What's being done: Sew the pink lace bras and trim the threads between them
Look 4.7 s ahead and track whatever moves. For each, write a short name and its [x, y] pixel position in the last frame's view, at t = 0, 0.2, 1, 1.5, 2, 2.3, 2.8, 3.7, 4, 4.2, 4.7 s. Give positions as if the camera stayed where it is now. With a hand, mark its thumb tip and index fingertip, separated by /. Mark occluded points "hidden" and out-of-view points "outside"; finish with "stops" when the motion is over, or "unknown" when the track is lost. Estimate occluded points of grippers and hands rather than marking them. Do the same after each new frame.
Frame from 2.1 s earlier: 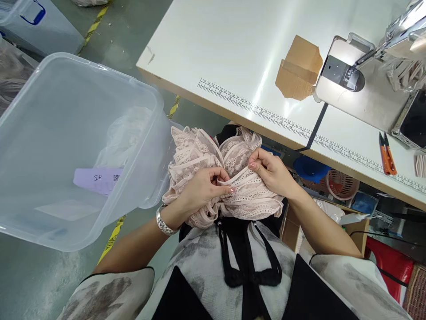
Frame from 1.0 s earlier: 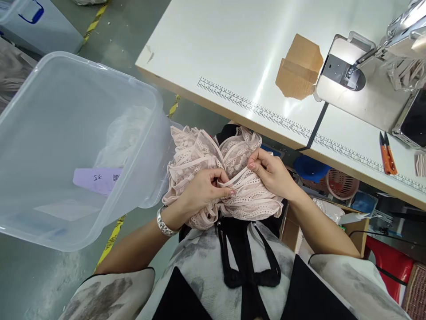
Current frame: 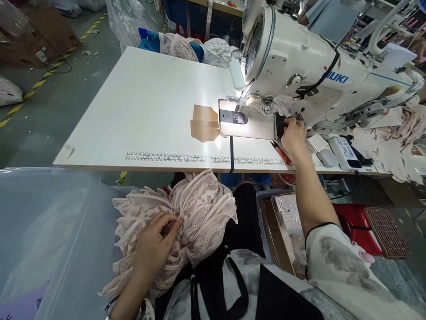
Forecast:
left hand: [180, 219]/[179, 225] [180, 220]/[181, 223] [169, 230]/[170, 229] [185, 226]/[182, 227] [186, 223]/[185, 229] [185, 221]/[184, 230] [191, 232]/[180, 234] [189, 229]/[190, 238] [184, 236]/[187, 243] [173, 224]/[178, 222] [180, 221]/[182, 229]
right hand: [286, 126]/[283, 125] [270, 128]/[267, 127] [173, 205]/[176, 204] [188, 207]/[190, 206] [191, 207]/[194, 208] [190, 208]/[194, 208] [190, 209]/[194, 209] [180, 210]/[188, 208] [170, 199]/[169, 200] [177, 207]/[178, 210] [189, 207]/[196, 207]

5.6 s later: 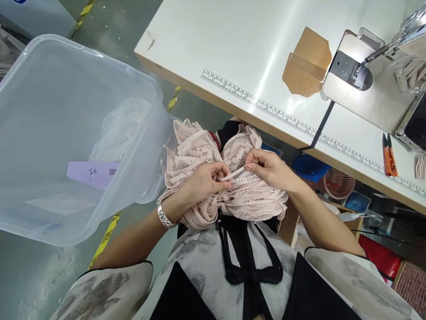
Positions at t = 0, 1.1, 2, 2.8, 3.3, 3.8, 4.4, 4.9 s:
left hand: [237, 187]/[230, 182] [236, 193]/[227, 185] [229, 174]/[225, 180] [232, 182]/[225, 178] [235, 184]/[229, 185] [231, 191]/[226, 183] [234, 189]/[226, 188] [235, 191]/[225, 184]
right hand: [244, 164]/[249, 169] [244, 165]/[249, 169] [226, 146]/[228, 145] [239, 177]/[238, 173] [236, 178]/[240, 181] [232, 166]/[241, 172] stops

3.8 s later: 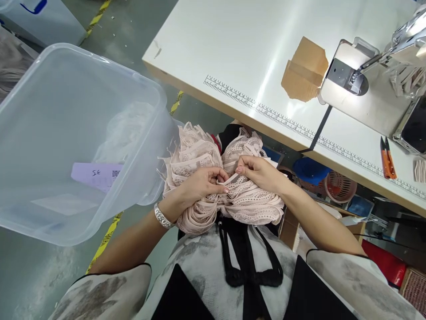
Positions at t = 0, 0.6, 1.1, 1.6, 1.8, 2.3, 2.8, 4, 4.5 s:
left hand: [232, 192]/[227, 184] [235, 190]/[227, 190] [236, 192]/[226, 185] [224, 181]/[214, 184] [215, 182]/[199, 187] [223, 175]/[218, 176] [225, 174]/[225, 179] [235, 184]/[229, 181] [234, 185]/[228, 180]
right hand: [233, 167]/[242, 173] [235, 169]/[244, 174] [234, 169]/[243, 173] [237, 166]/[235, 162] [235, 170]/[240, 174] [257, 172]/[262, 180] [244, 170]/[249, 173] [250, 166]/[255, 169] [249, 164]/[253, 168]

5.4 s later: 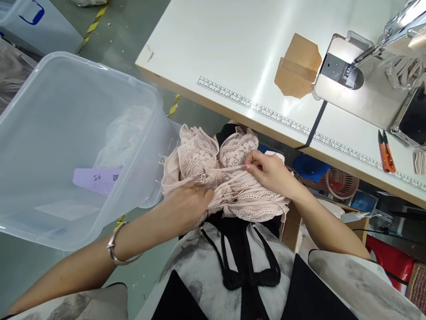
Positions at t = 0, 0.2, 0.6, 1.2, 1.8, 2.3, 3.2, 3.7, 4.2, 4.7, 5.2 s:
bundle of pink lace bras: [222, 176] [218, 175] [215, 176] [220, 177] [218, 176] [225, 179] stops
left hand: [201, 206]/[204, 202] [184, 185]/[195, 190] [191, 180]/[195, 179] [196, 188]/[204, 192] [209, 163]/[210, 163] [221, 179]/[218, 180] [224, 174]/[227, 173] [235, 178]/[233, 178] [240, 174]/[234, 176] [239, 183]/[231, 177] [241, 185]/[233, 177]
right hand: [244, 164]/[247, 167] [237, 176]/[242, 172] [247, 230]/[241, 200] [263, 175]/[265, 180] [223, 153]/[221, 157] [246, 176]/[240, 177] [238, 173]/[239, 177] [239, 168]/[244, 176] [241, 165]/[246, 169] stops

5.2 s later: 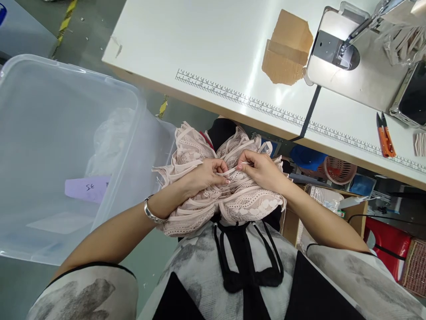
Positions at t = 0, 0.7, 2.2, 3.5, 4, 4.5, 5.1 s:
left hand: [235, 185]/[226, 176] [232, 186]/[226, 178] [236, 171]/[232, 173] [201, 168]/[192, 175] [218, 185]/[222, 184] [206, 176]/[212, 174] [220, 177]/[225, 181]
right hand: [236, 164]/[240, 168] [236, 163]/[240, 167] [237, 161]/[241, 167] [237, 174]/[240, 179] [238, 195]/[240, 202] [229, 165]/[227, 169] [231, 179]/[233, 178]

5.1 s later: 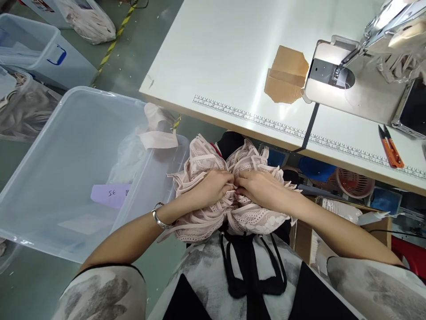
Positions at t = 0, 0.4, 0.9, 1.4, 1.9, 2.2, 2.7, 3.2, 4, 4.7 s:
left hand: [228, 184]/[232, 189] [228, 187]/[226, 195] [237, 185]/[235, 189] [239, 185]/[236, 186] [235, 192]/[235, 188] [239, 190]/[236, 188] [236, 193]/[235, 189] [236, 193]/[233, 189] [235, 191]/[233, 189] [229, 183]/[231, 178]
right hand: [238, 187]/[240, 186] [242, 186]/[244, 185] [241, 175]/[245, 178] [245, 175]/[250, 178] [246, 174]/[251, 178] [247, 174]/[250, 177] [246, 174]/[250, 177] [246, 174]/[250, 177] [246, 173]/[251, 176] [243, 170]/[243, 177]

